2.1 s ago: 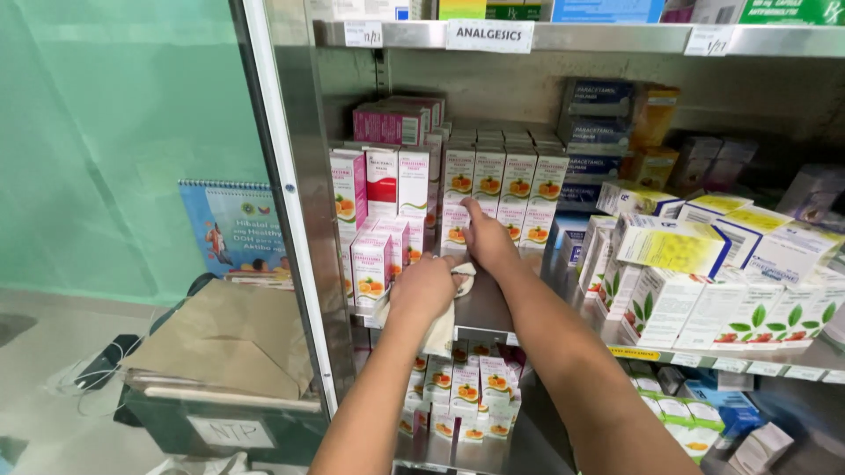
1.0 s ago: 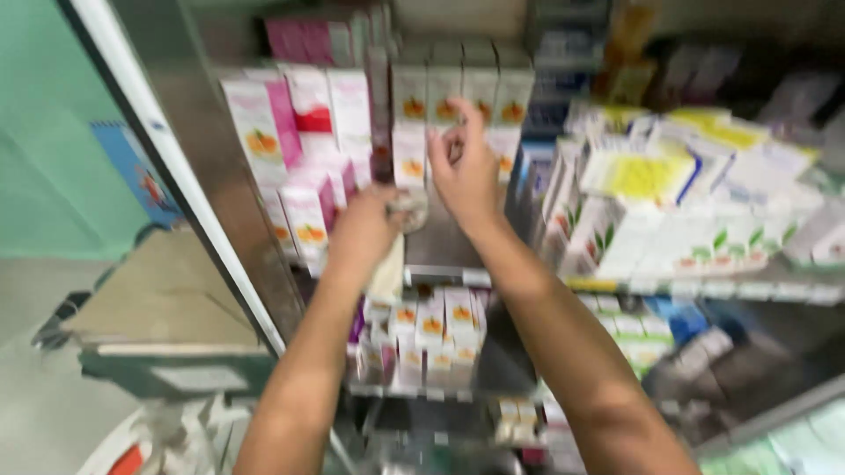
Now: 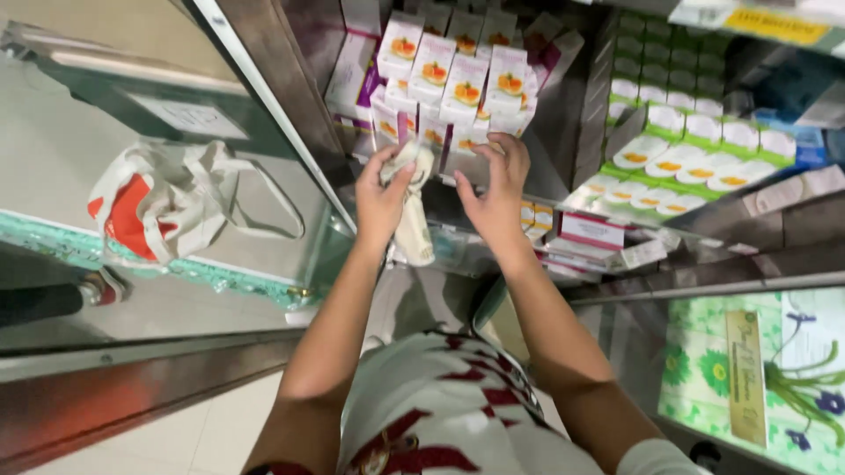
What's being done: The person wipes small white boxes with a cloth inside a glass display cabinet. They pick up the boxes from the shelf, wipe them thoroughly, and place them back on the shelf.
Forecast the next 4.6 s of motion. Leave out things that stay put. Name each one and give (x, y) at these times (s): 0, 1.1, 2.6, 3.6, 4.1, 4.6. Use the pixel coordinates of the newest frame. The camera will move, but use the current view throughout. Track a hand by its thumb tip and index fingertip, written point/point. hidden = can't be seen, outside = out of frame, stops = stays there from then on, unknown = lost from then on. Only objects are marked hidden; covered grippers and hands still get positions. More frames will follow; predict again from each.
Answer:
cream cleaning cloth: (412, 201) (400, 301) (279, 452) (241, 466) (250, 470) outside
white and pink medicine box with orange picture: (469, 154) (403, 292) outside outside (256, 460) outside
left hand: (412, 169)/(400, 152) (353, 273)/(368, 252) (268, 450)/(243, 418) (276, 441)/(248, 433) (289, 439)/(268, 427) (288, 443)/(267, 431)
right hand: (457, 177)/(476, 152) (448, 296)/(434, 262) (287, 426)/(290, 388) (277, 363)/(237, 375) (282, 357)/(251, 381) (279, 367)/(249, 396)

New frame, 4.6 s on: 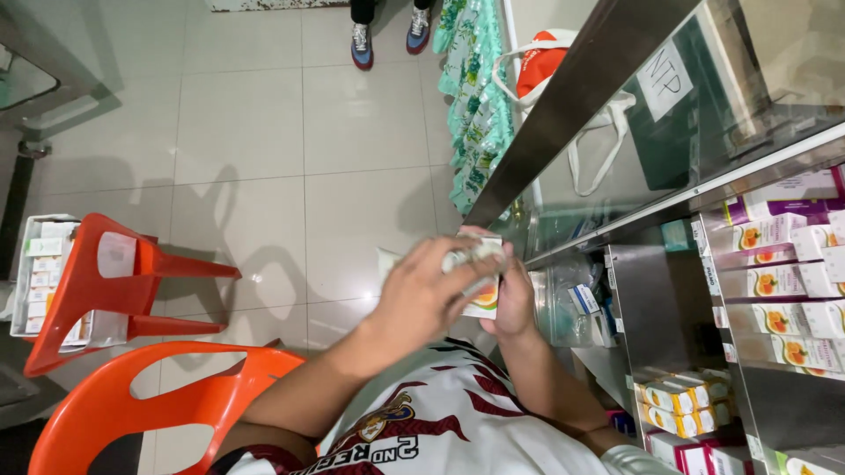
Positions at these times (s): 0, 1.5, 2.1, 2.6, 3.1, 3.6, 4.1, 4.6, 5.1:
cream cleaning cloth: (452, 264) (426, 245) (430, 239) (439, 272) (447, 270) (448, 257) (444, 262) (455, 279) (442, 273)
white and pink medicine box with orange picture: (482, 277) (464, 277) (464, 279) (475, 274) (477, 272) (480, 251) (481, 246) (489, 242) (476, 243)
left hand: (484, 283)/(496, 263) (443, 266)/(463, 245) (448, 264)/(467, 244) (454, 289)/(468, 267) (470, 289)/(482, 268) (471, 272)/(485, 253) (460, 279)/(478, 258) (463, 294)/(488, 272) (452, 288)/(473, 266)
right hand: (510, 244)/(470, 227) (494, 244)/(458, 237) (493, 245)/(447, 240) (507, 239)/(456, 223) (502, 246)/(461, 232) (511, 224)/(465, 205) (511, 216)/(455, 196) (525, 208)/(463, 197) (511, 207)/(450, 196)

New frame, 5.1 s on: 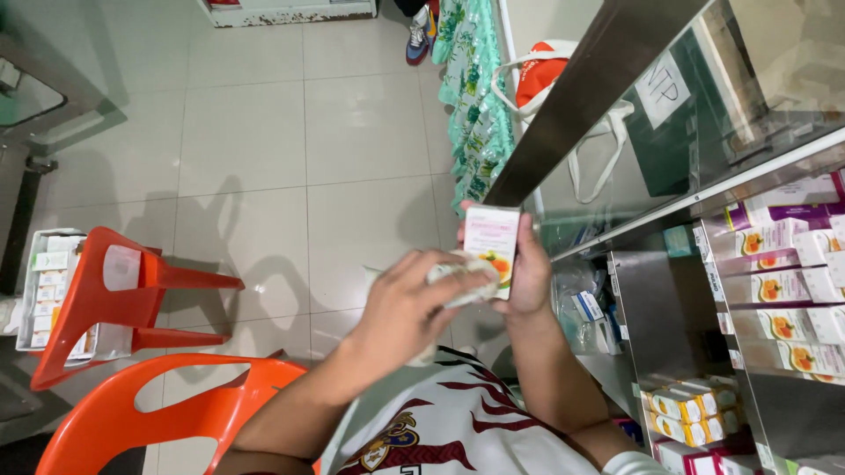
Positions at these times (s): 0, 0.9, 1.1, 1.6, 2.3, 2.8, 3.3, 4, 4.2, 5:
cream cleaning cloth: (458, 281) (333, 294) (350, 328) (332, 307) (363, 314) (344, 323) (324, 339) (292, 382) (311, 354) (314, 350)
white and pink medicine box with orange picture: (490, 251) (374, 298) (350, 280) (341, 287) (376, 264) (349, 278) (320, 280) (332, 338) (340, 335) (338, 289)
left hand: (467, 296)/(490, 275) (352, 310)/(339, 278) (368, 329)/(360, 301) (357, 317)/(345, 288) (382, 322)/(375, 294) (358, 334)/(351, 305) (338, 351)/(330, 318) (321, 375)/(303, 356) (338, 355)/(320, 334) (340, 347)/(326, 325)
right hand: (526, 216)/(464, 204) (358, 251)/(325, 276) (347, 240)/(307, 265) (343, 244)/(299, 275) (388, 219)/(340, 246) (359, 228)/(307, 260) (317, 236)/(283, 281) (326, 287)/(290, 321) (333, 288)/(299, 322) (338, 238)/(294, 256)

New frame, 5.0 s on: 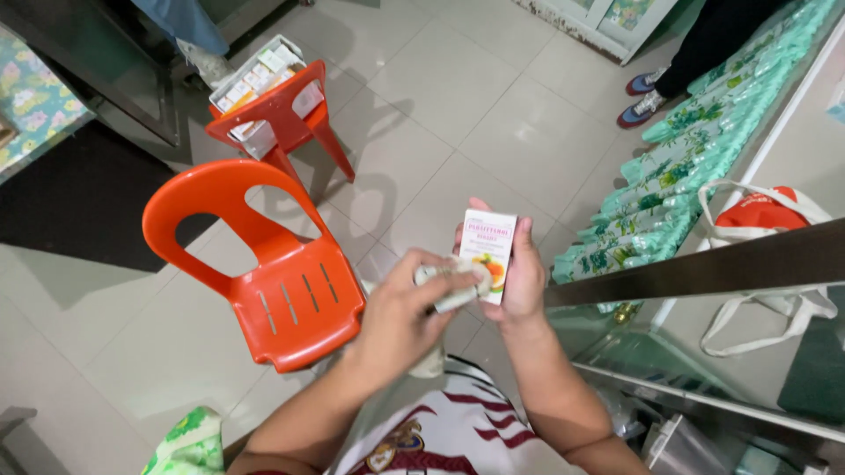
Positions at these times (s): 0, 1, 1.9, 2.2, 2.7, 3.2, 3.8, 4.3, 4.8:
cream cleaning cloth: (446, 288) (492, 281) (534, 256) (591, 270) (557, 323) (567, 366) (523, 346) (547, 351) (564, 340)
white and pink medicine box with orange picture: (485, 256) (501, 262) (557, 281) (597, 259) (566, 317) (578, 357) (551, 339) (571, 330) (581, 331)
left hand: (463, 302)/(475, 279) (496, 298)/(516, 279) (537, 278)/(569, 262) (586, 281)/(612, 283) (539, 323)/(580, 330) (548, 373)/(590, 386) (517, 360)/(554, 358) (543, 377)/(570, 369) (556, 358)/(590, 354)
right hand: (526, 220)/(471, 203) (539, 236)/(490, 217) (609, 260)/(562, 231) (653, 252)/(603, 212) (618, 331)/(586, 284) (626, 387)/(602, 334) (609, 351)/(574, 301) (624, 342)/(587, 285) (633, 343)/(598, 285)

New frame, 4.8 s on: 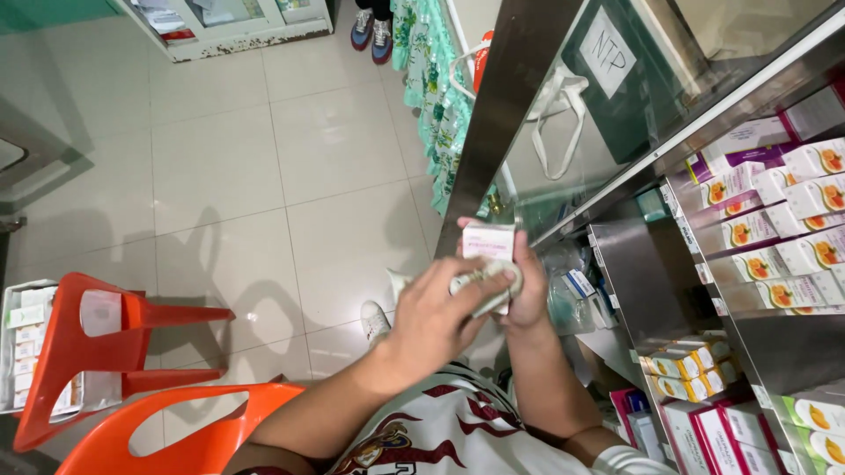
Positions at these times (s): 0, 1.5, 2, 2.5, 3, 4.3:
cream cleaning cloth: (481, 285) (427, 303) (317, 309) (338, 298) (351, 291) (276, 271)
white and pink medicine box with orange picture: (487, 264) (440, 272) (327, 276) (347, 249) (351, 252) (351, 265)
left hand: (490, 301)/(502, 277) (433, 313)/(445, 285) (337, 311)/(324, 288) (356, 306)/(346, 282) (364, 299)/(360, 276) (311, 278)/(292, 250)
right hand: (521, 238)/(466, 222) (464, 235)/(417, 233) (335, 238)/(290, 253) (357, 212)/(306, 227) (363, 218)/(313, 232) (359, 224)/(308, 234)

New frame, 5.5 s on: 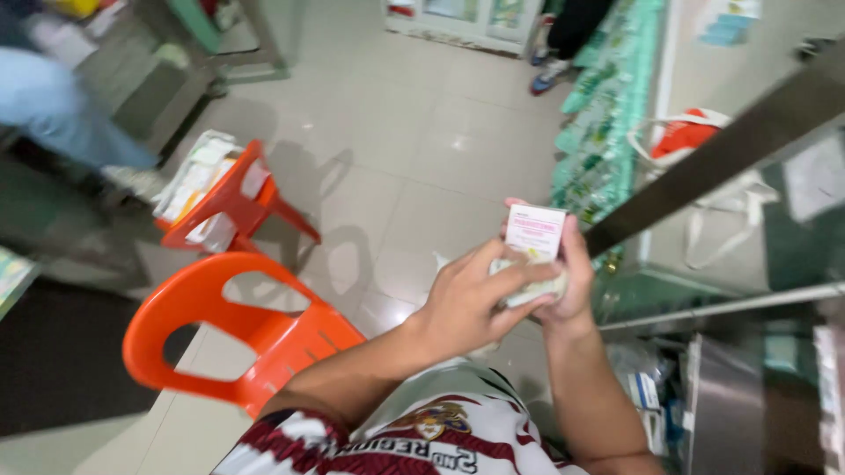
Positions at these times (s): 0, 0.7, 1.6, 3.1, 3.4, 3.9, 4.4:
cream cleaning cloth: (526, 281) (553, 295) (534, 267) (617, 368) (650, 362) outside outside
white and pink medicine box with orange picture: (533, 245) (563, 277) (542, 271) (636, 333) (631, 378) outside outside
left hand: (544, 295)/(557, 269) (565, 317)/(584, 287) (539, 291)/(565, 260) (620, 379)/(660, 365) (653, 383)/(688, 369) outside outside
right hand: (575, 222)/(515, 200) (605, 255)/(563, 227) (596, 246)/(538, 219) (701, 335)/(646, 280) (588, 373)/(639, 343) outside (691, 474)/outside

